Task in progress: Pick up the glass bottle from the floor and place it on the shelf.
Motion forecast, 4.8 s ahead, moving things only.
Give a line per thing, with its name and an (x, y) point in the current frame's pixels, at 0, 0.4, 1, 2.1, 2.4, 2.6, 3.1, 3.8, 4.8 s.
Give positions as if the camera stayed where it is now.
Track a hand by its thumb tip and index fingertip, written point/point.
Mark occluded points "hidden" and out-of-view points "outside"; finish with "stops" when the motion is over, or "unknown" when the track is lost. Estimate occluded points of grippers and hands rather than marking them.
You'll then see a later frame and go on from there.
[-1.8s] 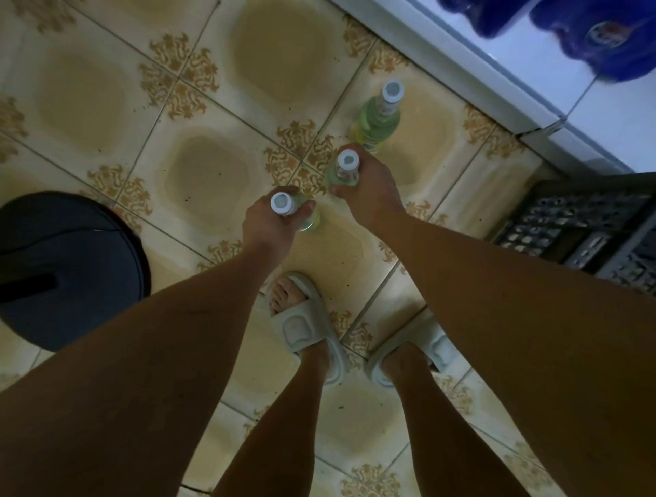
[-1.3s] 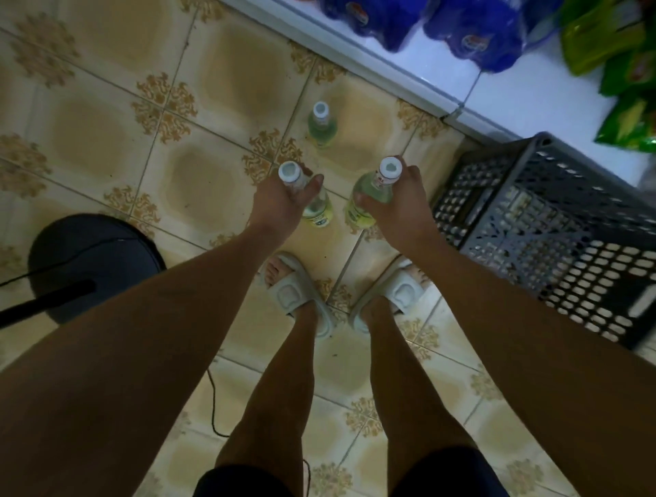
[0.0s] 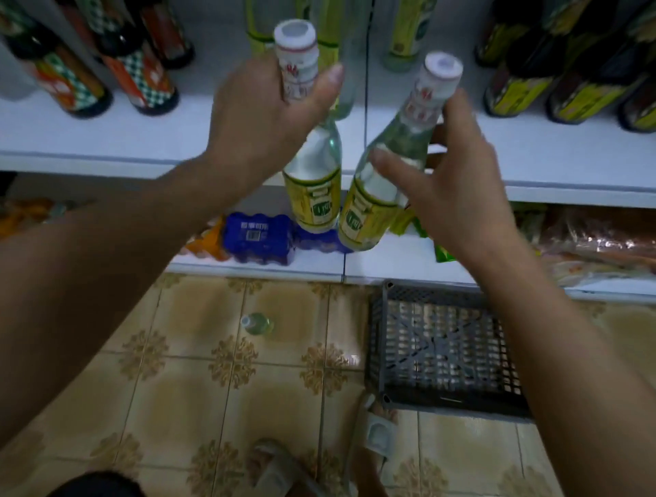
clear glass bottle with yellow label: (311, 154) (386, 65) (404, 55) (341, 72) (299, 69) (285, 64) (252, 55) (248, 60) (253, 62)
clear glass bottle with yellow label: (386, 169) (451, 73) (443, 41) (437, 38) stops
left hand: (337, 61)/(317, 97) outside/(400, 2) outside (367, 36)/(349, 7) (327, 44)/(312, 5) (317, 51)/(302, 16) (281, 44)/(266, 12) (281, 42)/(260, 19) (253, 124)/(219, 67)
right hand: (377, 142)/(409, 94) (440, 19)/outside (436, 2)/outside (345, 140)/(359, 95) (290, 144)/(310, 111) (280, 142)/(301, 111) (252, 135)/(274, 109) (249, 130)/(277, 108) (250, 129)/(277, 108)

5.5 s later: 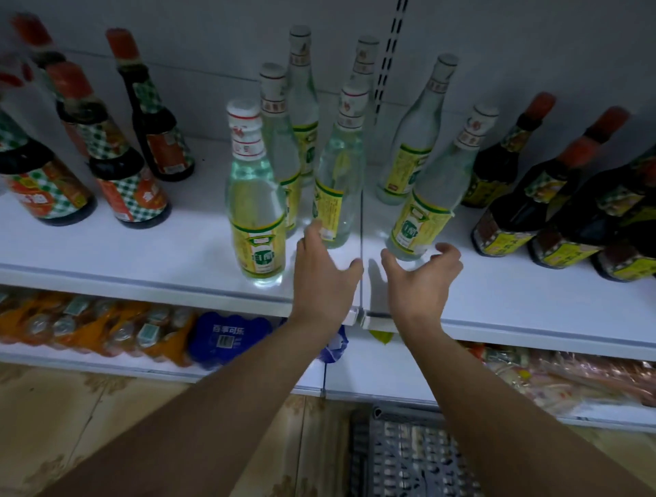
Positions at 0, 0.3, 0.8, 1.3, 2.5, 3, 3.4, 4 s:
clear glass bottle with yellow label: (435, 195) (434, 190) (421, 181) (423, 192) stops
clear glass bottle with yellow label: (217, 453) (217, 453) (217, 453) (217, 453) (217, 453) (213, 456) (208, 456) (174, 462)
clear glass bottle with yellow label: (339, 176) (337, 168) (352, 163) stops
left hand: (359, 262)/(329, 228) (359, 218)/(309, 202) (371, 215)/(330, 197) (362, 273)/(330, 241) outside/(165, 483) outside/(164, 468) outside/(156, 463) (163, 454)/(153, 443)
right hand: (387, 250)/(431, 244) (390, 243)/(425, 229) (387, 239)/(419, 221) (384, 285)/(414, 257) (189, 496)/(211, 452) (198, 464)/(200, 453) (164, 445)/(181, 442) (111, 383)/(126, 413)

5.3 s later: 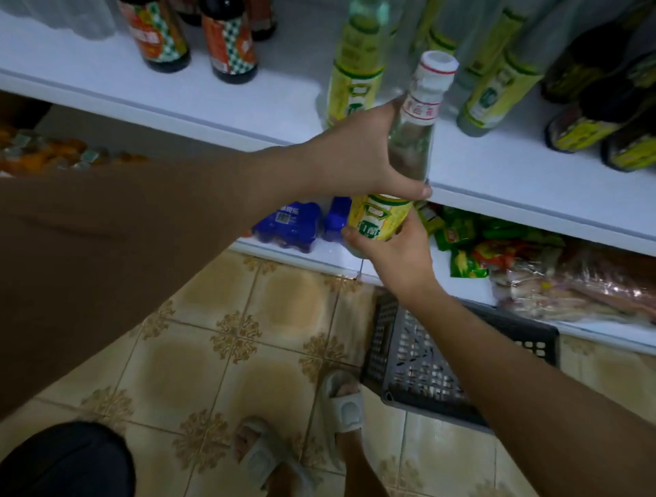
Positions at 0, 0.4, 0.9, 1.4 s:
clear glass bottle with yellow label: (400, 164) (510, 112) hidden hidden
left hand: (439, 189)/(427, 136) (545, 128)/(536, 70) unknown
right hand: (351, 230)/(377, 203) (443, 173)/(474, 153) unknown

